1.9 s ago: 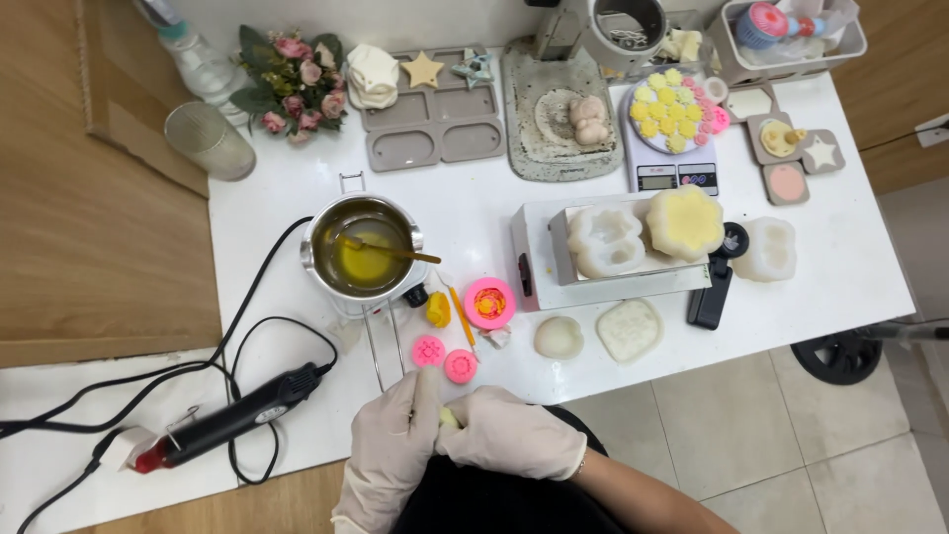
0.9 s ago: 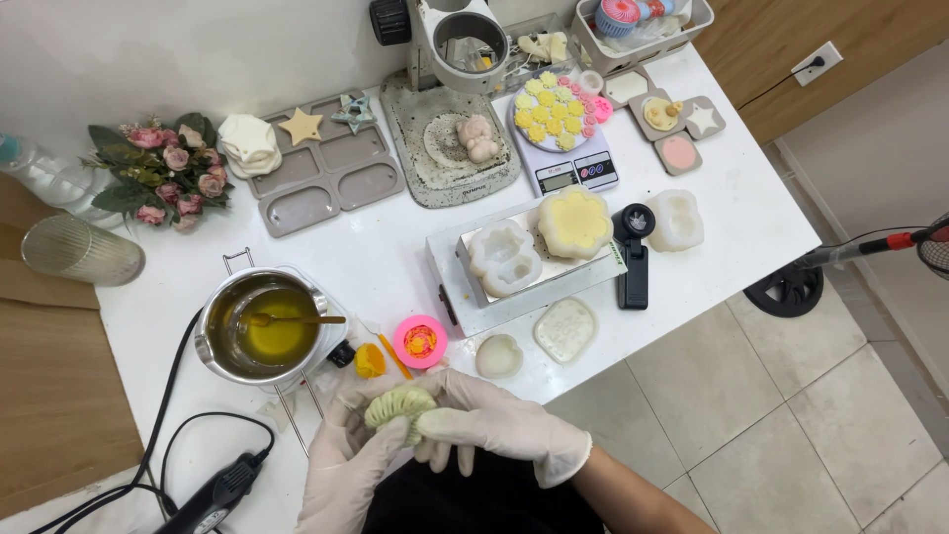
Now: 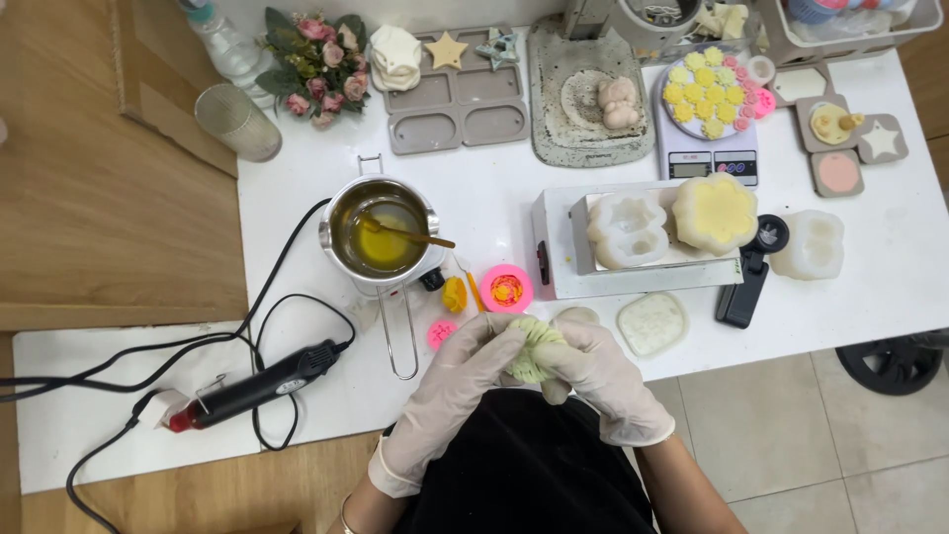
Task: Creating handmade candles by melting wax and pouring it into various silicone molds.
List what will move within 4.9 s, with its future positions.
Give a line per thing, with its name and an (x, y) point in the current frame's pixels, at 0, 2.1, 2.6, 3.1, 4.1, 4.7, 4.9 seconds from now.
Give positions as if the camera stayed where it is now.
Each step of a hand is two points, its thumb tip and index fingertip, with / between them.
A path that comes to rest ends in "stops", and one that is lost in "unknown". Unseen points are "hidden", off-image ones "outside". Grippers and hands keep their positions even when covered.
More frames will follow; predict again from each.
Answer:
pale green wax piece: (531, 347) (493, 394) (503, 411) (514, 428) (365, 244) (360, 239) (345, 239)
left hand: (513, 338)/(529, 328) (497, 352)/(499, 376) (513, 355)/(499, 387) (516, 382)/(496, 418) (401, 320)/(360, 300) (414, 313)/(424, 306) (409, 310)/(427, 309)

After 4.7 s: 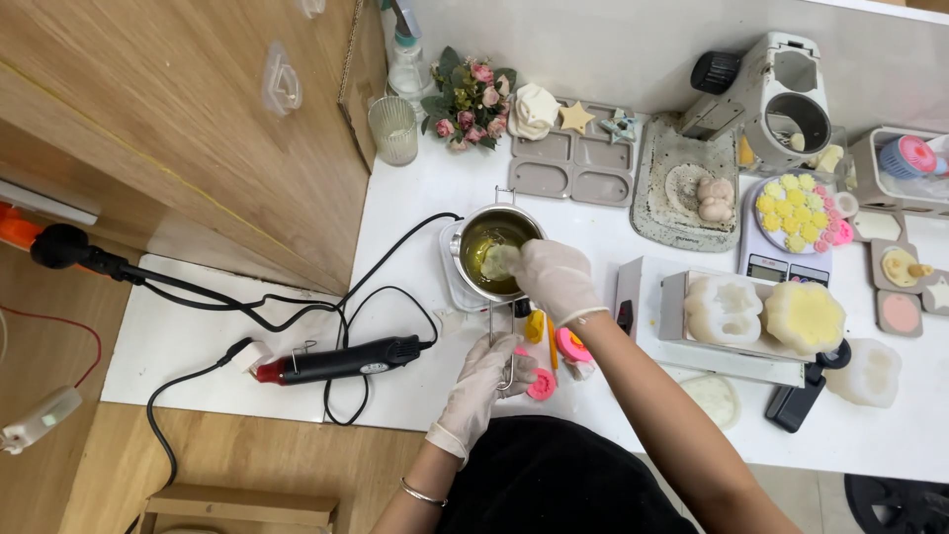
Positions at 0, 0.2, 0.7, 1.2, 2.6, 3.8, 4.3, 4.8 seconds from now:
gold stirring spoon: (527, 262) (532, 262) (505, 240) (519, 253) (509, 246) (512, 244) stops
right hand: (507, 249)/(528, 269) (552, 247)/(578, 247) (512, 232)/(506, 229) (531, 267)/(521, 256) (519, 252)/(516, 248) (527, 252)/(517, 245) (525, 246)/(515, 242) (528, 243)/(516, 241)

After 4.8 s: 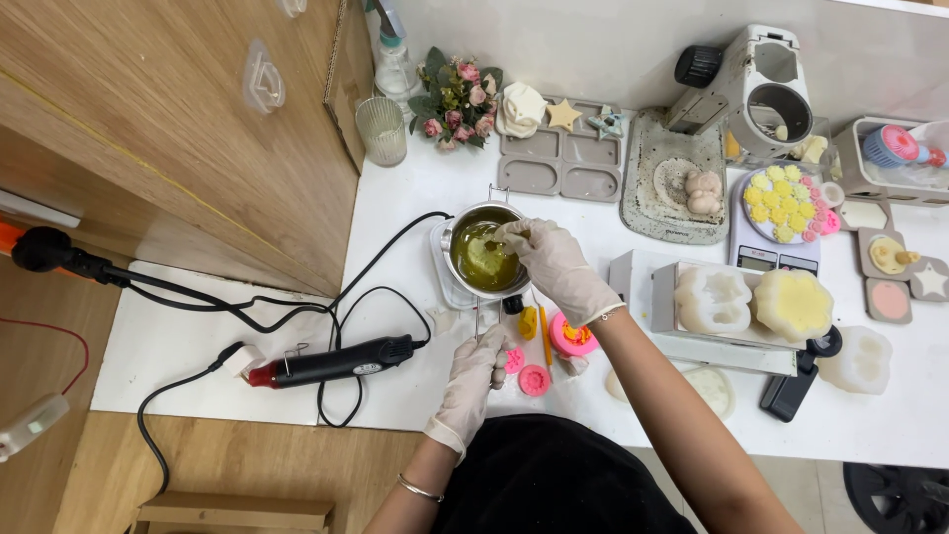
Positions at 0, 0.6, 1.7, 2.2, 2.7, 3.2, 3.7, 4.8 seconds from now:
gold stirring spoon: (501, 237) (503, 245) (490, 245) (494, 243) (521, 224) (531, 248) (531, 251) (494, 276)
right hand: (514, 241)/(503, 239) (508, 243)/(500, 241) (494, 243)/(491, 242) (497, 241)/(494, 240) (538, 219)/(525, 220) (541, 244)/(531, 240) (543, 246)/(531, 243) (501, 325)/(489, 291)

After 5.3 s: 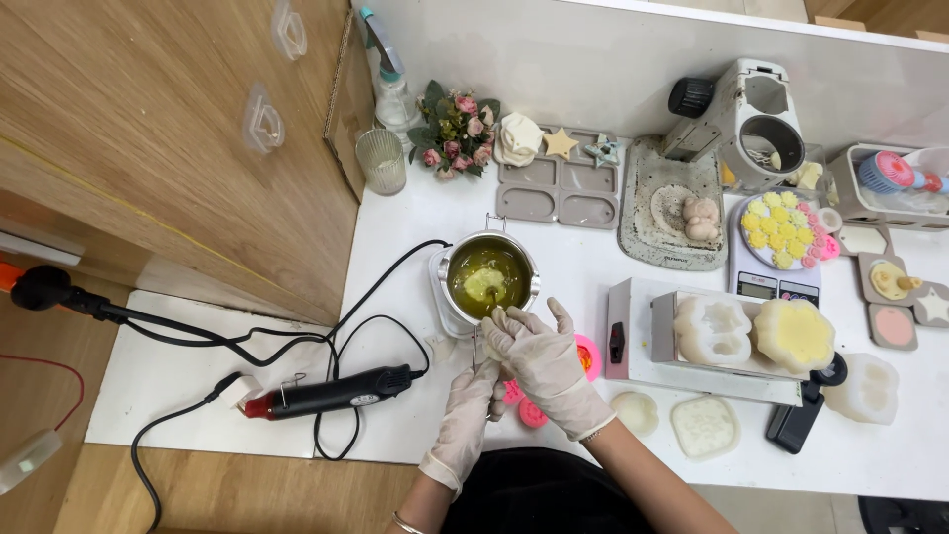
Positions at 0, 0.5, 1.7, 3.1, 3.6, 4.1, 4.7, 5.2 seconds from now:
gold stirring spoon: (494, 307) (494, 298) (486, 309) (491, 289) (476, 307) (517, 298) (506, 314) (504, 288)
left hand: (492, 362)/(502, 376) (492, 362)/(501, 374) (487, 358)/(498, 373) (484, 354)/(493, 371) (484, 355)/(497, 369) (487, 357)/(500, 375) (487, 359)/(502, 376) (483, 358)/(489, 361)
right hand: (500, 354)/(482, 325) (499, 348)/(482, 319) (498, 358)/(479, 324) (504, 330)/(482, 295) (488, 344)/(471, 323) (527, 326)/(508, 299) (511, 343)/(493, 323) (526, 324)/(503, 295)

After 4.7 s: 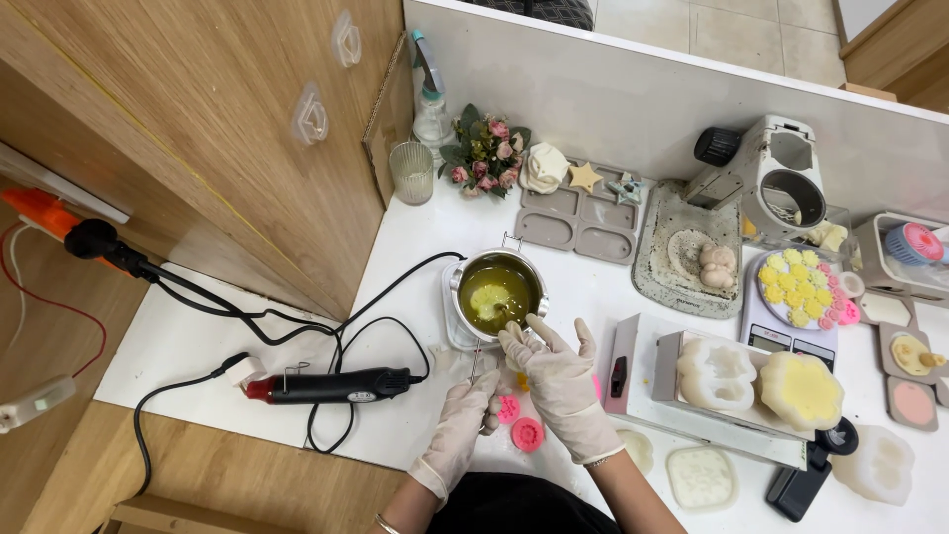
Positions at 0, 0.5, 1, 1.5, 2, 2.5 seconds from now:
gold stirring spoon: (515, 329) (513, 301) (532, 290) (499, 317) stops
left hand: (491, 374)/(504, 393) (487, 371)/(492, 376) (438, 361)/(430, 353) (384, 358)/(381, 304) (496, 387)/(404, 289) (453, 397)/(388, 291)
right hand: (516, 359)/(501, 338) (532, 340)/(513, 309) (543, 319)/(536, 304) (422, 471)/(486, 357) (449, 455)/(472, 437) (476, 456)/(485, 452)

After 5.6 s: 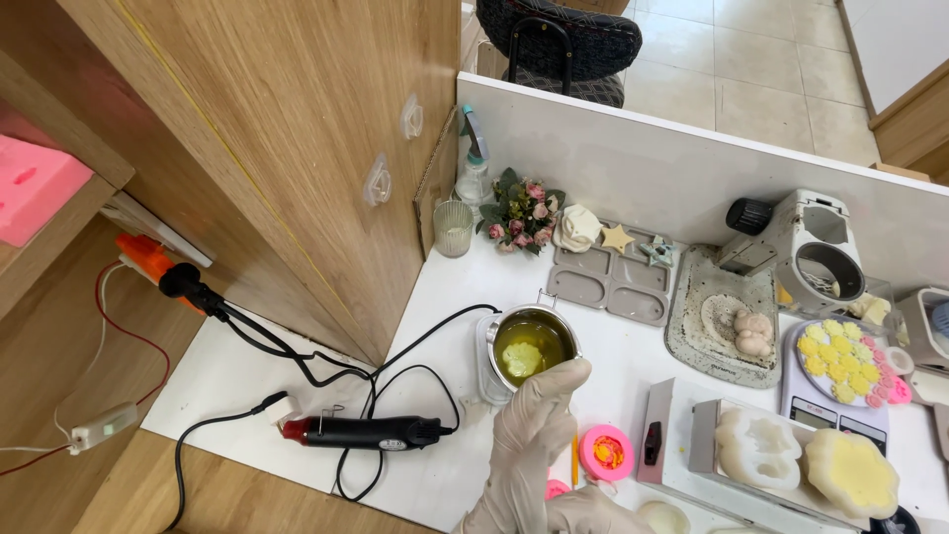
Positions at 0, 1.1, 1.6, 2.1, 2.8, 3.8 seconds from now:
gold stirring spoon: (543, 362) (543, 362) (543, 362) (539, 343) (514, 375) (525, 359)
left hand: (565, 423)/(570, 370) outside/(648, 519) (555, 475)/(551, 476) (522, 442)/(495, 414) (514, 420)/(531, 436) (526, 421)/(524, 433)
right hand: outside (693, 412)/(650, 380) (546, 462)/(554, 386) (561, 357)/(552, 349) (549, 401)/(543, 382) (513, 402)/(518, 381)

